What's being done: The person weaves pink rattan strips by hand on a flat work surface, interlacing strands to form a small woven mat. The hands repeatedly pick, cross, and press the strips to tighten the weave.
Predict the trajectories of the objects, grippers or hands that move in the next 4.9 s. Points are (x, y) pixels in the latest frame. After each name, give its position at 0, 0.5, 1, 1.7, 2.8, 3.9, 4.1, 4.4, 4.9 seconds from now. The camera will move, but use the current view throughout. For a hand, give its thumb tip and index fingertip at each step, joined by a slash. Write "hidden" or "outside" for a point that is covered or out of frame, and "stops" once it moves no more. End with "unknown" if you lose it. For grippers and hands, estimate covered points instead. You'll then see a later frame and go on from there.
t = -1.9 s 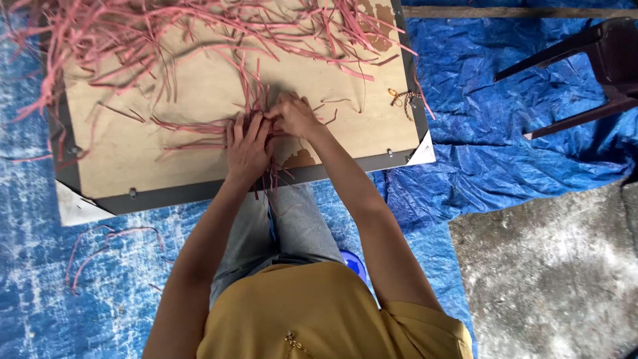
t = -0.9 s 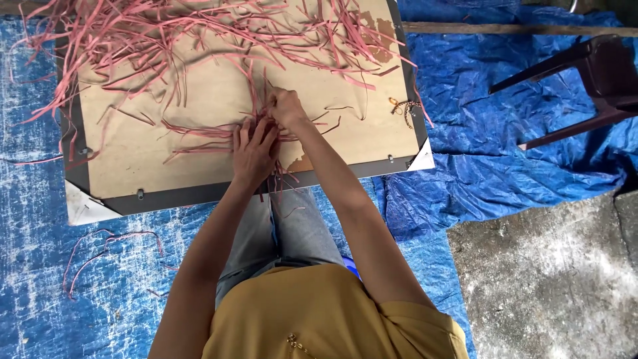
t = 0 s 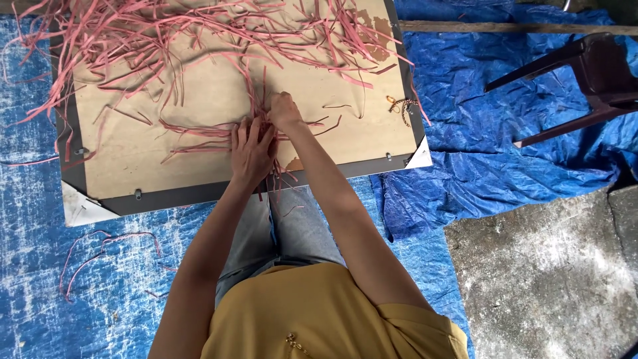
right hand: (271, 113)/(276, 108) (268, 117)/(274, 84) (271, 115)/(270, 92) (268, 115)/(263, 106) (271, 117)/(274, 101) (271, 120)/(261, 111) (271, 121)/(262, 114) (270, 122)/(266, 118) (269, 126)/(264, 123)

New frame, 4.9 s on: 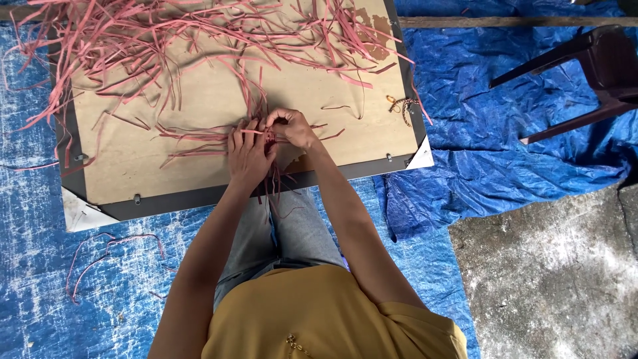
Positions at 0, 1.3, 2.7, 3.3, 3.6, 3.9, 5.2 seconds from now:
right hand: (267, 128)/(262, 125) (270, 120)/(266, 118) (275, 121)/(273, 119) (273, 123)/(270, 123) (269, 116)/(270, 115) (267, 116)/(267, 118) (266, 123)/(255, 112)

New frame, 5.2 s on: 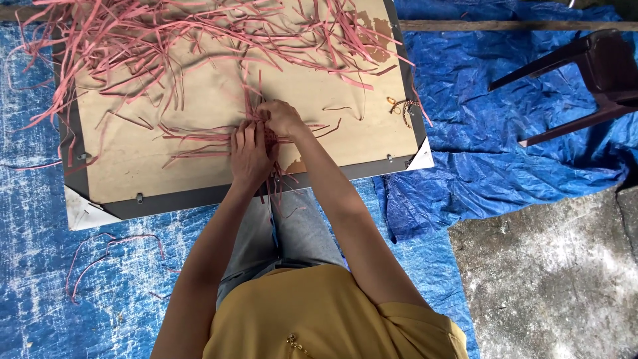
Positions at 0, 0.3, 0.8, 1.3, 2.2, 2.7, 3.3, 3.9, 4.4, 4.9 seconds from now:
right hand: (267, 123)/(256, 112) (268, 120)/(259, 118) (266, 121)/(263, 121) (266, 119)/(263, 118) (271, 114)/(265, 112) (270, 119)/(268, 116) (269, 120)/(269, 117) (270, 120)/(264, 124) (272, 119)/(254, 123) (265, 122)/(256, 122)

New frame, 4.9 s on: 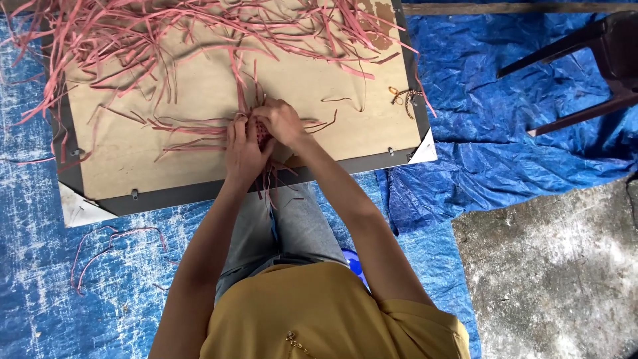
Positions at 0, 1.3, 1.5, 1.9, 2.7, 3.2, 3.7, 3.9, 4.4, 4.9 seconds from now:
left hand: (276, 139)/(253, 118) (270, 138)/(247, 116) (271, 138)/(247, 116) (270, 137)/(247, 116) (272, 135)/(244, 115) (278, 135)/(250, 118) (274, 135)/(242, 114) (273, 136)/(241, 115) (274, 137)/(238, 114) (274, 140)/(249, 120)
right hand: (260, 115)/(251, 114) (251, 110)/(248, 98) (247, 112)/(243, 103) (247, 111)/(243, 85) (244, 114)/(242, 109) (248, 108)/(244, 107) (259, 113)/(248, 114) (253, 117)/(248, 112) (248, 119)/(244, 116) (250, 114)/(240, 110)

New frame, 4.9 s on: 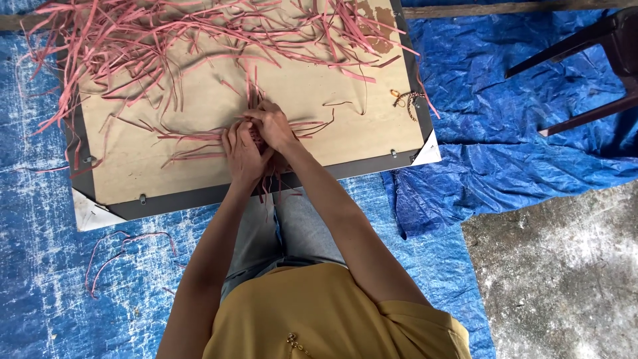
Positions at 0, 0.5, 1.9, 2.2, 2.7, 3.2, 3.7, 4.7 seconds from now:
small pink woven rattan mat: (256, 135) (258, 136) (262, 131) (262, 131) (260, 130) (265, 130) stops
left hand: (276, 143)/(251, 124) (259, 138)/(253, 136) (251, 149)/(255, 120) (254, 146)/(260, 122) (246, 142)/(238, 128) (261, 148)/(253, 122) stops
right hand: (253, 119)/(243, 115) (253, 119)/(248, 117) (277, 119)/(269, 101) (271, 111)/(260, 99) (276, 115)/(273, 112) (282, 117)/(277, 115) (281, 115)/(279, 115) (287, 128)/(281, 121)

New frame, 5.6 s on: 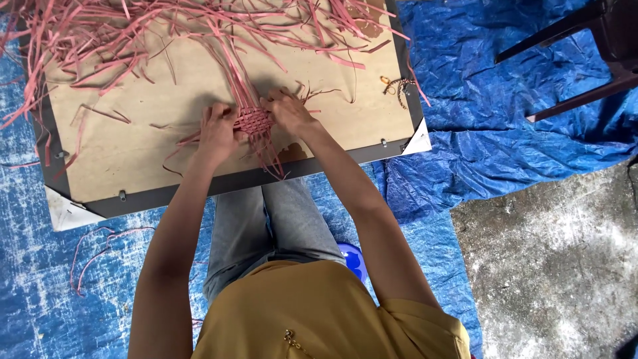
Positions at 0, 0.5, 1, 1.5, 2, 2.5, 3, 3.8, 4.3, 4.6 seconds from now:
left hand: (245, 135)/(237, 109) (247, 135)/(238, 115) (241, 126)/(238, 113) (241, 113)/(244, 111) (247, 98)/(244, 96) (252, 96)/(251, 101) (263, 101)/(260, 100) (264, 104)/(260, 100) (271, 112)/(261, 106) (263, 109)/(254, 107)
right hand: (269, 116)/(261, 103) (260, 107)/(255, 106) (268, 126)/(260, 108) (273, 127)/(263, 107) (270, 128)/(263, 104) (271, 128)/(265, 103) (271, 129)/(265, 100) (273, 127)/(268, 101) stops

